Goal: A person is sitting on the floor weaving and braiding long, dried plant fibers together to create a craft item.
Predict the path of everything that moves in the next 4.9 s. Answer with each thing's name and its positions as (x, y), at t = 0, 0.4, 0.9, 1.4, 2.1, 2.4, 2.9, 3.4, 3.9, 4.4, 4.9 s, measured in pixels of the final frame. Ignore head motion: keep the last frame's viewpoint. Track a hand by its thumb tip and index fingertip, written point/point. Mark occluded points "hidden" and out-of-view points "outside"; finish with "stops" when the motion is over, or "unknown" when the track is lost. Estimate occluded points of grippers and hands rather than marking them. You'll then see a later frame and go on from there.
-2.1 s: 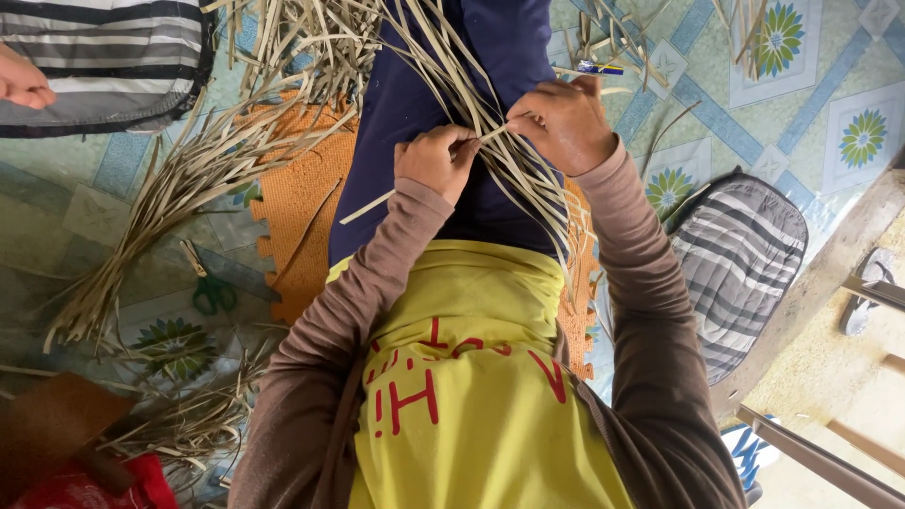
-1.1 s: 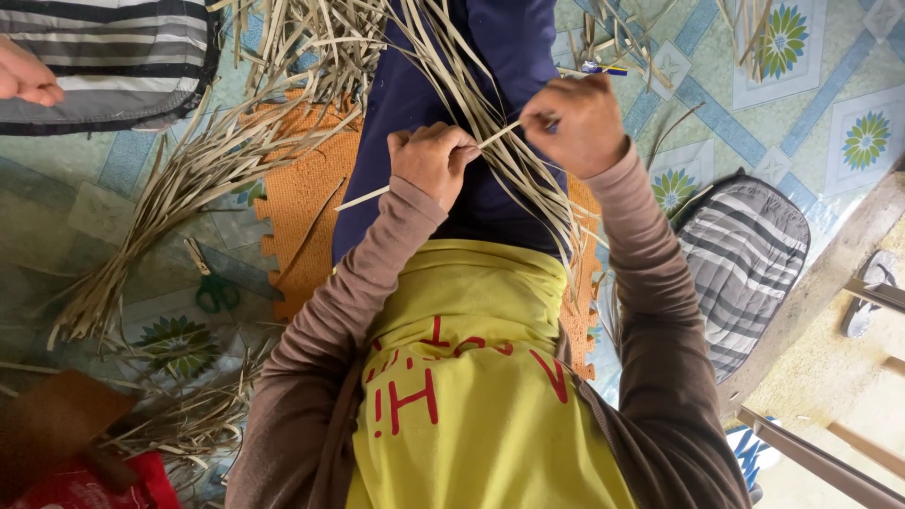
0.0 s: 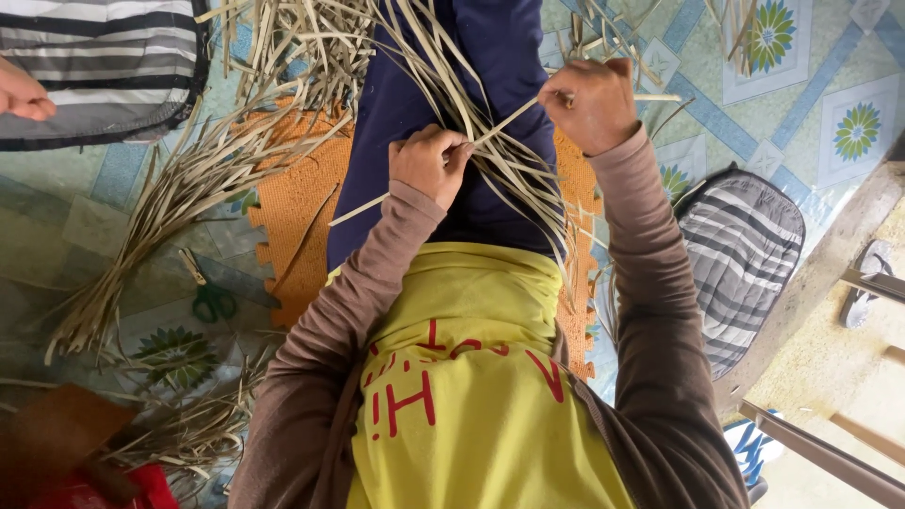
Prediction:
left hand: (469, 148)/(461, 153) (468, 150)/(458, 152) (469, 141)/(463, 144) (472, 140)/(467, 144) (468, 139)/(469, 138) stops
right hand: (550, 85)/(547, 100) (673, 5)/(665, 14) (466, 120)/(472, 117) (477, 148)/(480, 144) (485, 164)/(493, 165) (488, 145)/(490, 139) (493, 157)/(496, 146) (476, 134)/(479, 127) (483, 111)/(495, 123) (485, 119)/(492, 120) (496, 154)/(495, 146)

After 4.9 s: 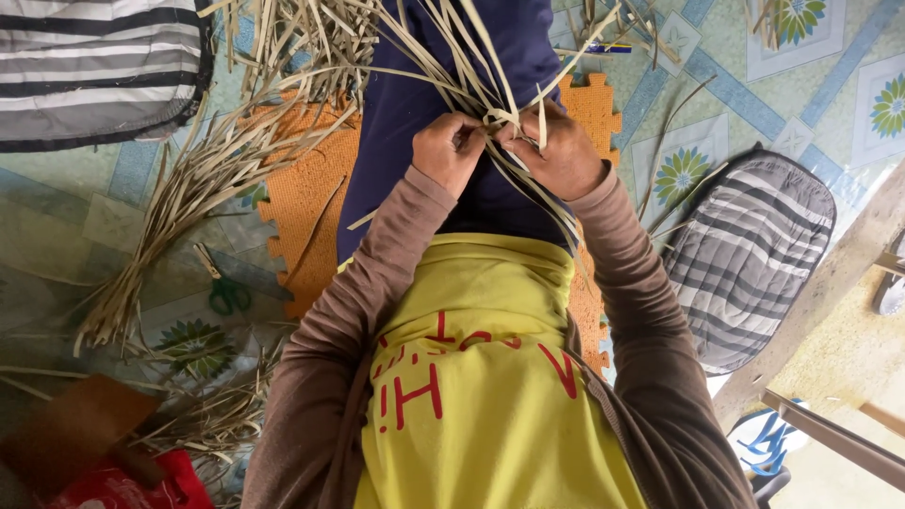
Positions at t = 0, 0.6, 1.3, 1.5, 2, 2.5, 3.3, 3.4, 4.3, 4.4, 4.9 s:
right hand: (502, 141)/(501, 133) (509, 136)/(516, 129) (487, 123)/(486, 120) (497, 91)/(517, 103) (483, 99)/(492, 95) (511, 135)/(522, 127) (522, 155)/(523, 150) (551, 147)/(548, 131) (502, 115)/(510, 128) (491, 109)/(498, 119) (501, 106)/(512, 93)

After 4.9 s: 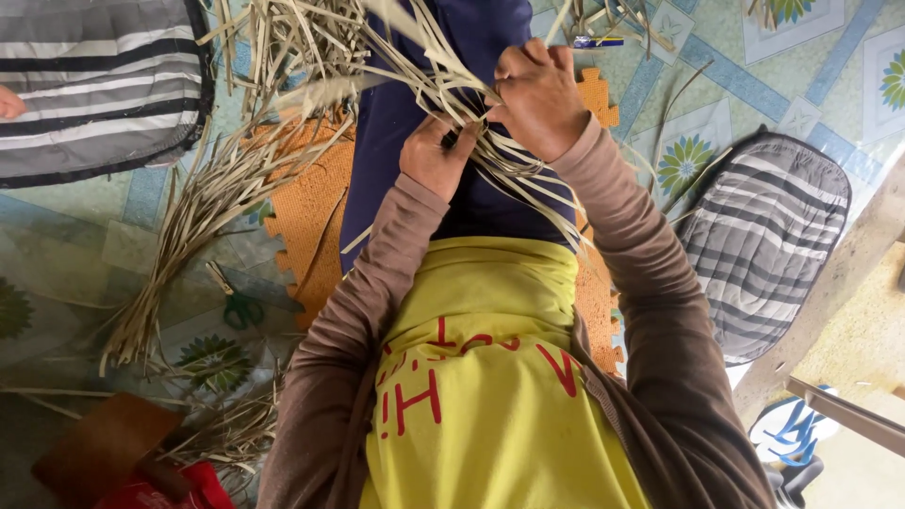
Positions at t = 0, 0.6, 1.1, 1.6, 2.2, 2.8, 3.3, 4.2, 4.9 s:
partly woven bundle of dried fiber strips: (481, 124) (479, 129) (474, 133) (476, 136) (472, 138) (469, 141) (469, 133) (463, 132) (457, 116)
left hand: (472, 129)/(466, 119) (473, 133)/(465, 122) (461, 117)/(457, 143) (470, 126)/(460, 132) (475, 130)/(462, 132) (440, 74)/(435, 86) (375, 78)/(341, 89) (443, 123)/(439, 133) (451, 143)/(451, 112)
right hand: (491, 108)/(501, 95) (490, 128)/(517, 137) (484, 144)/(505, 144) (484, 144)/(504, 146) (806, 254)/(829, 199) (484, 173)/(477, 167) (486, 162)/(478, 159) (460, 153)/(471, 145) (449, 133)/(461, 143)

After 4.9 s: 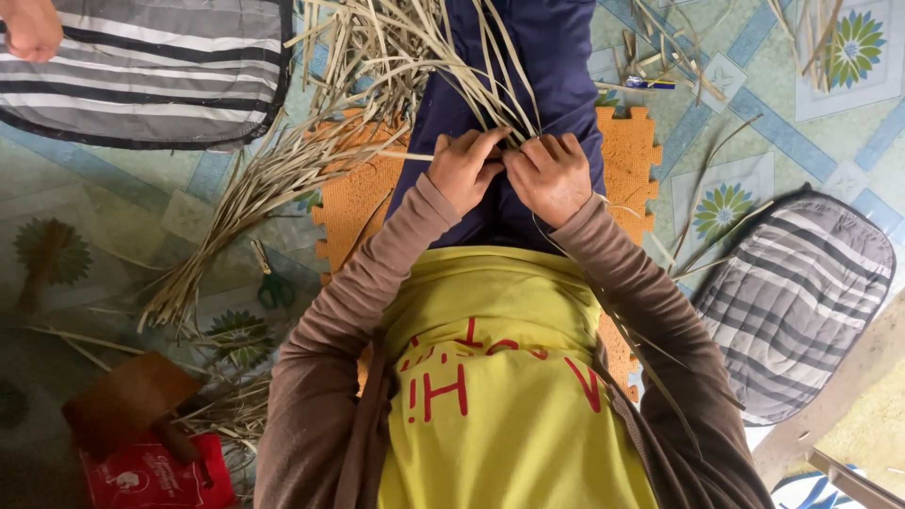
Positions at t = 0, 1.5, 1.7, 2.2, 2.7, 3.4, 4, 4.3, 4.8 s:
partly woven bundle of dried fiber strips: (515, 136) (522, 136) (531, 148) (530, 156) (526, 147) (533, 151) (509, 164) (505, 162) (511, 154)
left hand: (503, 160)/(509, 131) (299, 97)/(299, 118) (395, 156)/(401, 167) (499, 165)/(499, 158) (497, 118)/(493, 114) (369, 56)/(368, 45) (514, 113)/(495, 137) (518, 108)/(520, 125) (484, 87)/(499, 97)
right hand: (505, 150)/(515, 160) (506, 159)/(510, 146) (513, 170)/(535, 160) (528, 172)/(543, 168) (534, 170)/(535, 168) (530, 181)/(545, 168) (523, 187)/(529, 150) (535, 187)/(529, 154) (625, 294)/(635, 287)

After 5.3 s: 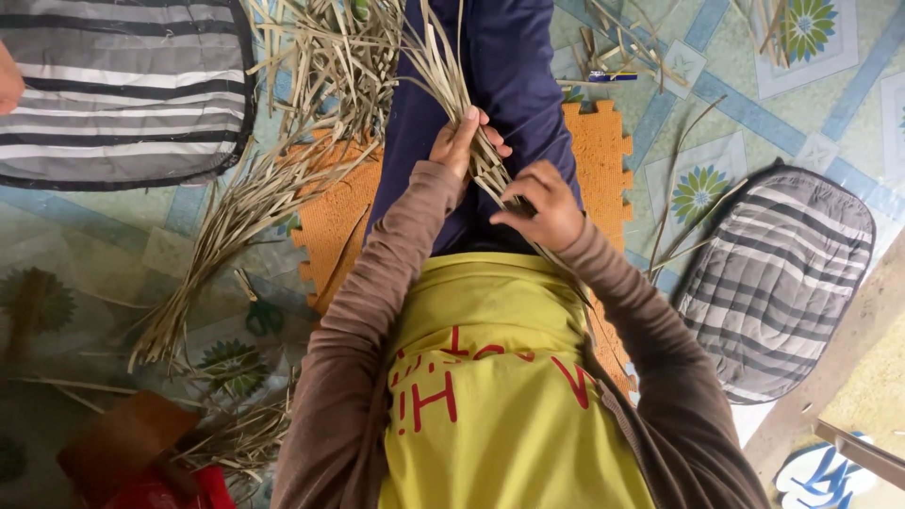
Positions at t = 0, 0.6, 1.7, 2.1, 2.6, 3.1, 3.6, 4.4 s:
single dried fiber strip: hidden hidden hidden hidden (256, 202) (330, 151) (439, 106) (474, 148)
left hand: (472, 108)/(485, 120) (374, 92)/(318, 67) (232, 202)/(198, 199) (212, 222)/(164, 224) (227, 225)/(185, 223) (230, 226)/(193, 219) (314, 163)/(293, 127) (416, 99)/(429, 101)
right hand: (489, 220)/(505, 197) (494, 260)/(493, 244) (335, 278)/(339, 275) (312, 161)/(301, 146) (314, 154)/(317, 156) (432, 63)/(434, 67) (519, 97)/(520, 94) (536, 183)/(541, 202)

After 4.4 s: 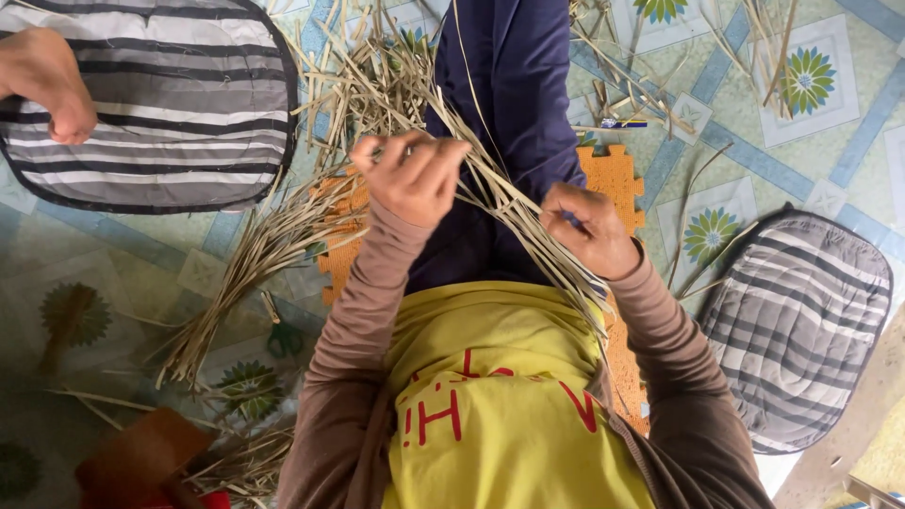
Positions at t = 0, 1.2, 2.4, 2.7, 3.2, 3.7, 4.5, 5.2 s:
single dried fiber strip: (498, 181) (504, 205) (442, 201) (463, 199) (495, 210) (494, 212) (499, 211) (538, 188)
left hand: (450, 138)/(461, 140) (473, 168)/(505, 159) (292, 222)/(301, 235) (290, 224)/(293, 212) (481, 216)/(477, 211) (483, 217)/(480, 223) (493, 224)/(487, 221) (491, 225)/(487, 223)
right hand: (552, 213)/(556, 230) (518, 196)/(510, 215) (548, 183)/(544, 188) (526, 198)/(521, 196) (538, 194)/(539, 191) (509, 207)/(517, 203) (509, 202)/(519, 201) (651, 117)/(641, 133)

